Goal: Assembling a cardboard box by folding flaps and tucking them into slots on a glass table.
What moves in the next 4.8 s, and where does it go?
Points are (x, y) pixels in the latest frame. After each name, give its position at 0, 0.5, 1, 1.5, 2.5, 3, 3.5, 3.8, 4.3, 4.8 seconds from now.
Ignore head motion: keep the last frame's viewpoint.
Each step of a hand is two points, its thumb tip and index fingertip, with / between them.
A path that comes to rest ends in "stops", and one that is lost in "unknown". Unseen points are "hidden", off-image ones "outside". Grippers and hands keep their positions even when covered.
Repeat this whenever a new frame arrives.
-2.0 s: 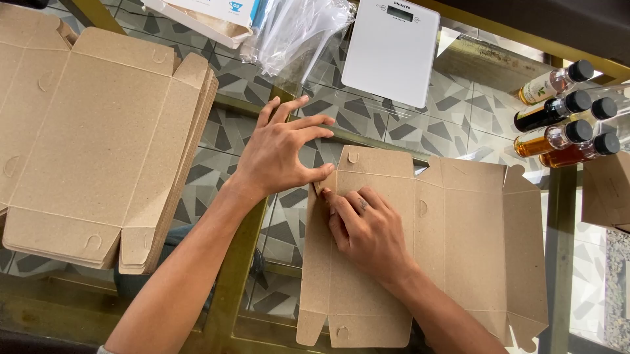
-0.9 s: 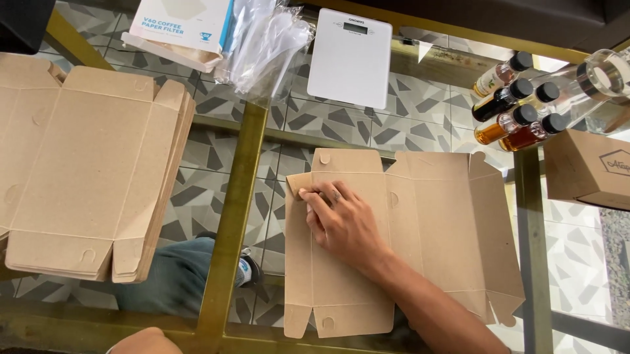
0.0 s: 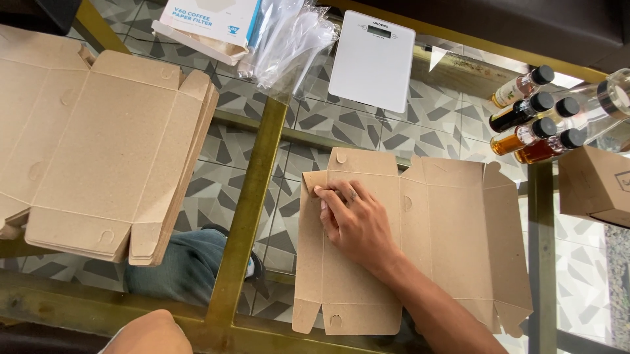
left hand: (307, 152)/(316, 137) (320, 157)/(330, 137) (319, 167)/(320, 140) (324, 173)/(327, 136) (317, 180)/(331, 138) (321, 178)/(330, 134) (322, 179)/(332, 138) (317, 180)/(333, 136) (318, 177)/(331, 130) (314, 179)/(332, 137)

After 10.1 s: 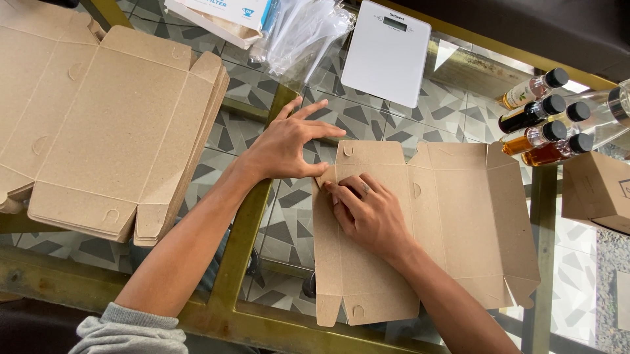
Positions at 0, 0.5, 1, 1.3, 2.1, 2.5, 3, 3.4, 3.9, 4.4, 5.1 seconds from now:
left hand: (325, 168)/(346, 137) (336, 163)/(343, 120) (324, 166)/(346, 131) (325, 164)/(344, 130) (333, 162)/(343, 131) (330, 163)/(344, 132) (321, 171)/(345, 138) (334, 165)/(343, 137) (324, 171)/(345, 137) (328, 168)/(344, 135) (319, 175)/(345, 131)

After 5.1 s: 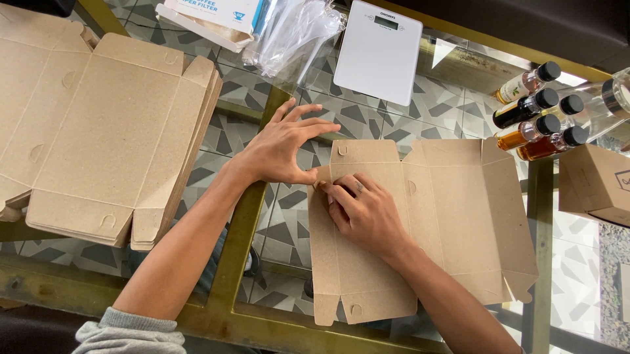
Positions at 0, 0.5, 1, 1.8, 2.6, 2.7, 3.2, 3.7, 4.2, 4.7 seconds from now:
left hand: (314, 176)/(339, 131) (328, 168)/(336, 131) (319, 170)/(339, 131) (330, 165)/(336, 131) (313, 170)/(339, 137) (316, 167)/(338, 136) (327, 164)/(337, 136) (331, 161)/(337, 137) (318, 168)/(339, 137) (312, 171)/(339, 140)

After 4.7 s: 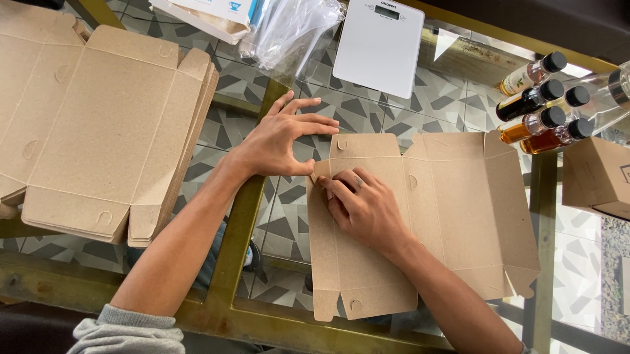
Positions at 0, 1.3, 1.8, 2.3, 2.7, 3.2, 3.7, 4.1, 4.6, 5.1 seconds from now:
left hand: (310, 166)/(338, 134) (325, 161)/(337, 130) (322, 160)/(338, 130) (315, 164)/(338, 131) (314, 164)/(337, 131) (331, 159)/(337, 131) (316, 164)/(337, 136) (316, 164)/(336, 137) (331, 158)/(336, 135) (317, 163)/(337, 133)

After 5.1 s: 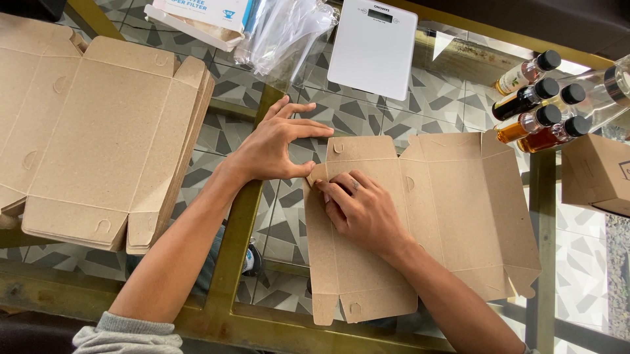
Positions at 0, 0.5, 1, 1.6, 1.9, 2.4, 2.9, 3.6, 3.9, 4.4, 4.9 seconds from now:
flat brown cardboard box blank: (417, 224) (417, 225) (419, 228) (411, 272) (411, 272) (415, 226) stops
left hand: (313, 167)/(333, 136) (319, 164)/(331, 137) (322, 145)/(331, 130) (307, 305)/(317, 285) outside (303, 330)/(320, 307) (312, 319)/(318, 299) (295, 319)/(318, 294) (298, 315)/(317, 289) (302, 311)/(317, 285) (305, 310)/(315, 293)
right hand: (327, 195)/(318, 187) (328, 195)/(318, 187) (329, 196)/(320, 188) (341, 244)/(348, 250) (358, 292)/(362, 287) (356, 331)/(367, 294) (334, 343)/(337, 304) (326, 326)/(325, 312) (332, 292)/(330, 285) (333, 278)/(325, 277) (332, 276)/(326, 277)

